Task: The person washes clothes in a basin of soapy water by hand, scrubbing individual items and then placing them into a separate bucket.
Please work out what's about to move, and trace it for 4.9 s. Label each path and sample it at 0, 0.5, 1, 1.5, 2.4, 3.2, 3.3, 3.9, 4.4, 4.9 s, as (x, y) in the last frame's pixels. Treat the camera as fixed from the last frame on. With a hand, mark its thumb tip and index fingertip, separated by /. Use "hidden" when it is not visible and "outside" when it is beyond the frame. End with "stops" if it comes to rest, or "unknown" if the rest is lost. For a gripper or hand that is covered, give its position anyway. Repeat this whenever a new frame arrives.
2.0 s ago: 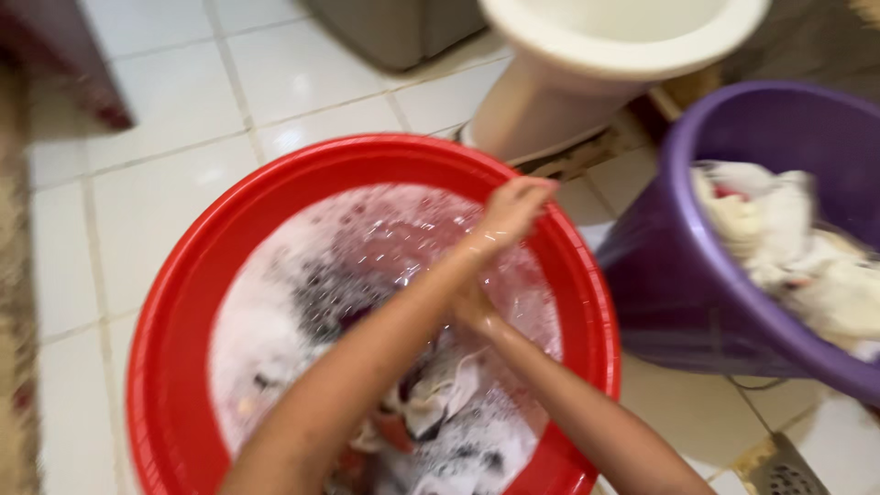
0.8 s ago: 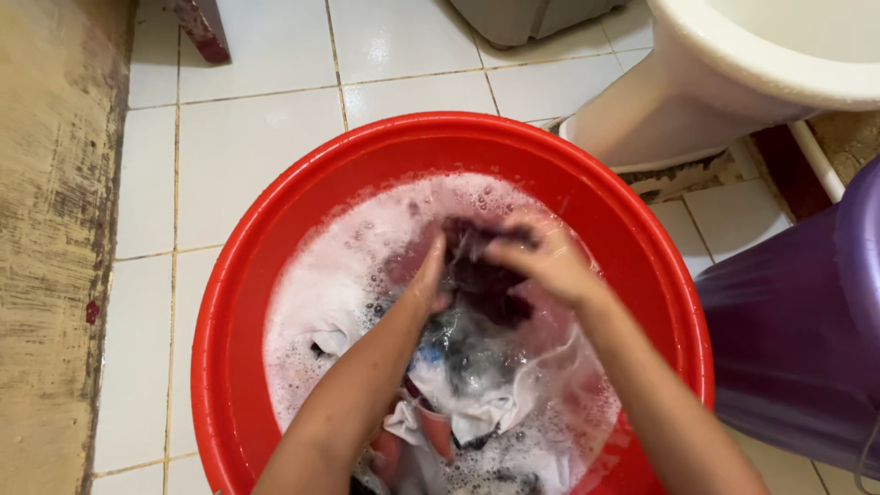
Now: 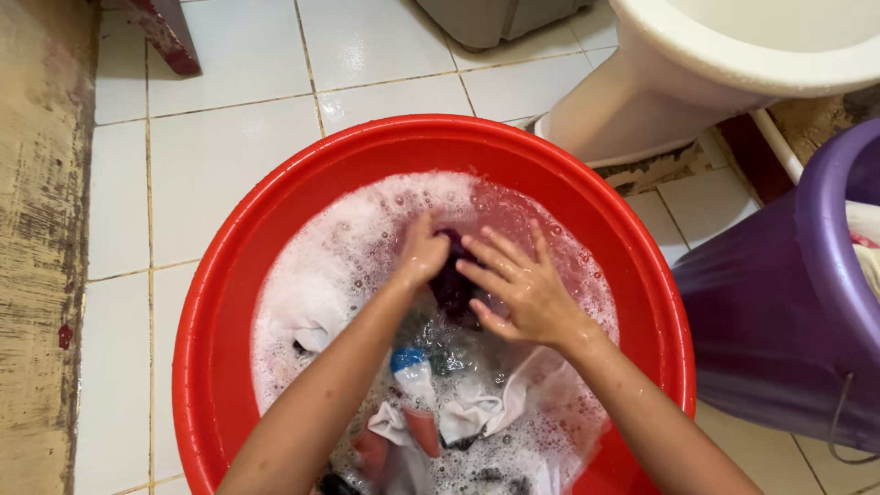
dark purple cloth: (455, 279) (483, 274) (482, 262) (471, 242) (461, 238) (458, 238) (488, 227) (486, 329) (478, 250) (509, 251)
left hand: (454, 231)/(449, 210) (484, 246)/(485, 222) (454, 274)/(453, 256) (423, 209)/(427, 196) (434, 257)/(406, 227) (450, 223)/(480, 221) (466, 222)/(489, 228) (451, 311)/(467, 293) (445, 221)/(482, 219) (492, 232)/(476, 229)
right hand: (475, 301)/(459, 264) (505, 307)/(503, 291) (532, 252)/(521, 251) (574, 226)/(568, 219) (475, 270)/(501, 220) (430, 247)/(451, 230) (463, 210)/(469, 208) (509, 327)/(486, 290) (487, 251)/(503, 230) (548, 206)/(536, 226)

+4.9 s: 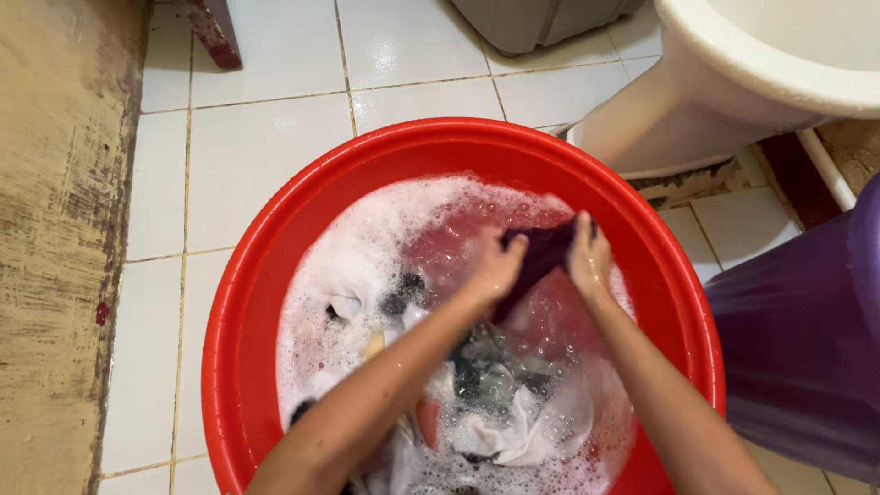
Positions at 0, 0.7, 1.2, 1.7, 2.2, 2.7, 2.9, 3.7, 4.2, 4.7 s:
dark purple cloth: (538, 257) (531, 290) (601, 274) (550, 286) (551, 294) outside outside hidden hidden hidden
green and gray striped cloth: (492, 378) (492, 378) (492, 378) (492, 378) (492, 378) (492, 378) (492, 378) (497, 350) (503, 265) (502, 249)
left hand: (522, 236)/(505, 232) (500, 322)/(485, 258) (598, 296)/(591, 233) (569, 334)/(561, 313) (563, 302)/(557, 301) outside outside (429, 320)/(437, 272) (461, 404)/(467, 388) (499, 339)/(510, 316)
right hand: (581, 213)/(566, 233) (524, 305)/(526, 281) (647, 235)/(583, 224) (527, 261)/(513, 256) (563, 217)/(560, 254) (652, 255)/(609, 255) (631, 271)/(593, 276) (487, 324)/(483, 319) (550, 290)/(562, 248) (554, 299)/(571, 252)

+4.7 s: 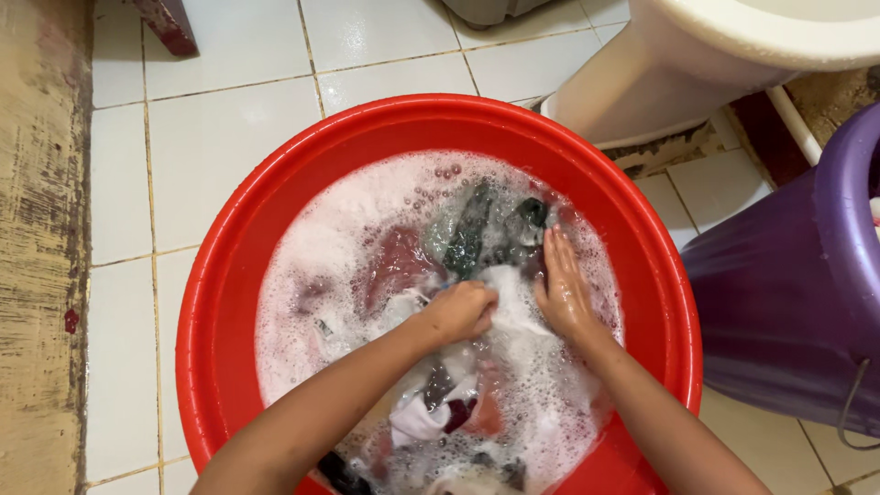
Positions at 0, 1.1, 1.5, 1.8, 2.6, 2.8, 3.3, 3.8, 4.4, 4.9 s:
green and gray striped cloth: (484, 231) (486, 254) (452, 263) (448, 248) (480, 285) (463, 266) (496, 235) (483, 229) (539, 198) (560, 230)
left hand: (485, 322)/(495, 299) (442, 309)/(468, 262) (418, 223)/(461, 225) (445, 207)/(474, 213) (455, 272)/(462, 267) (436, 243)/(465, 239) (467, 203)/(478, 227) (460, 272)/(458, 222) (507, 254)/(494, 174) (547, 285)/(508, 201)
right hand: (539, 279)/(553, 230) (531, 290)/(515, 267) (468, 279)/(458, 227) (447, 228)/(453, 224) (498, 287)/(505, 275) (429, 291)/(435, 283) (519, 191)/(521, 196) (516, 293)/(521, 235) (634, 216)/(576, 174) (634, 178)/(601, 160)

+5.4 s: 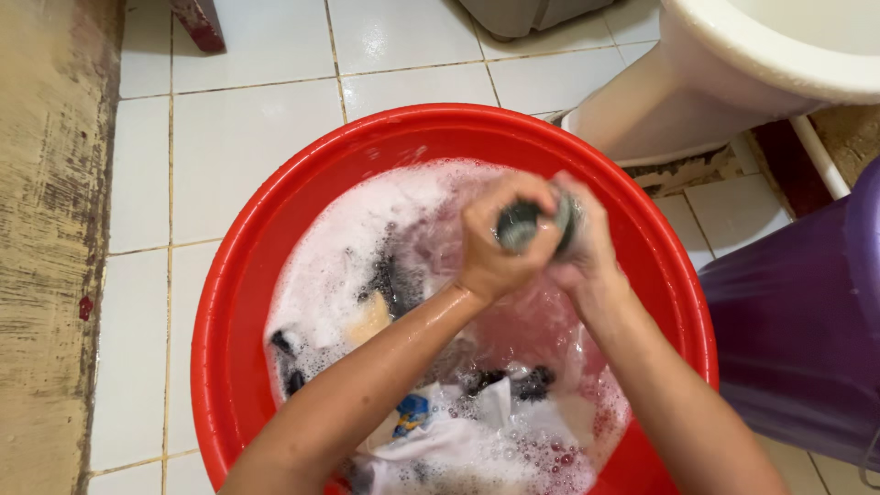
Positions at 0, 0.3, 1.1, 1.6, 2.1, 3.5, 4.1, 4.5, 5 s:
green and gray striped cloth: (533, 224) (561, 339) outside hidden hidden hidden hidden hidden hidden
black garment: (287, 362) (287, 362) (287, 362) (287, 362) (287, 362) (287, 362) (287, 362) (287, 362) (353, 348)
salmon and gray sock: hidden hidden hidden hidden (446, 379) (469, 420) (482, 422) (491, 406) (367, 422)
left hand: (541, 214)/(540, 195) (577, 336)/(579, 338) outside (490, 206)/(495, 213) (401, 364)/(376, 289) (460, 409)/(453, 405) (418, 353)/(427, 315) (482, 425)/(496, 401) (360, 278)/(342, 241)
right hand: (565, 181)/(543, 191) (531, 292)/(521, 286) (591, 267)/(555, 260) (433, 357)/(426, 331) (473, 324)/(478, 295) (494, 310)/(504, 304) (468, 340)/(470, 294) (526, 293)/(544, 274) (412, 347)/(395, 307)

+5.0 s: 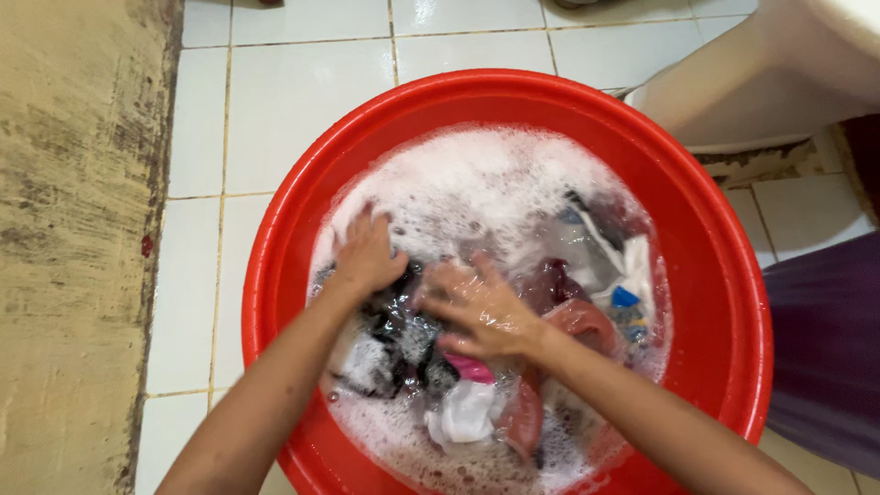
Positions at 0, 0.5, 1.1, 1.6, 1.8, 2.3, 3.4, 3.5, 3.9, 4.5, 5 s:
black garment: (396, 323) (461, 269) (516, 241) (556, 287) (558, 316) (594, 226) (522, 236) (529, 244) (505, 239) (516, 227) (512, 238)
white sock with pink toe: (467, 389) (467, 389) (467, 389) (467, 389) (467, 389) (467, 389) (467, 389) (523, 347) (513, 294) (531, 286) (510, 331)
left hand: (401, 251)/(387, 212) (434, 268)/(421, 257) (466, 193)/(462, 157) (493, 363)/(498, 342) (495, 284)/(498, 270) (501, 359)/(503, 345) (542, 285)/(541, 274) (550, 267)/(552, 270) (490, 228)/(493, 247) (519, 240)/(526, 224) (525, 238)/(532, 228)
right hand: (449, 327)/(437, 285) (550, 280)/(553, 264) (585, 345)/(597, 330) (555, 275)/(571, 255) (557, 298)/(561, 270) (627, 166)/(608, 139) (568, 327)/(561, 323) (570, 306)/(563, 300) (602, 259)/(604, 264) (544, 284)/(547, 270) (535, 303)/(517, 291)

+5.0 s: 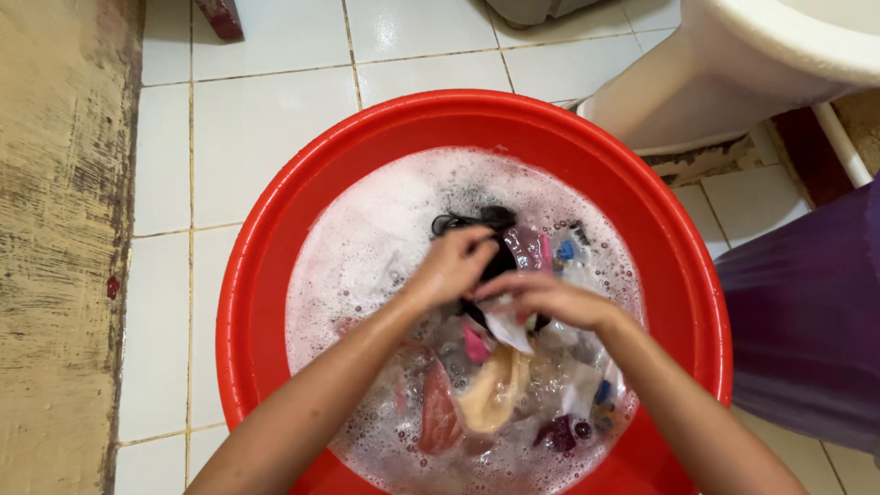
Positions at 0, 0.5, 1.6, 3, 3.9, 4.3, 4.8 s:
black garment: (484, 245) (480, 211) (418, 181) (452, 233) (457, 198) (439, 211) (439, 268)
white sock with pink toe: (490, 334) (449, 305) (486, 344) stops
left hand: (496, 244)/(502, 234) (477, 183)/(494, 180) (470, 279)/(437, 241) (424, 263)/(411, 237) (427, 161)/(412, 179) (441, 267)/(438, 216) (429, 254)/(421, 224)
right hand: (511, 305)/(493, 295) (430, 320)/(433, 298) (532, 270)/(545, 216) (458, 256)/(467, 235) (514, 171)/(515, 155) (457, 234)/(462, 218) (456, 268)/(462, 252)

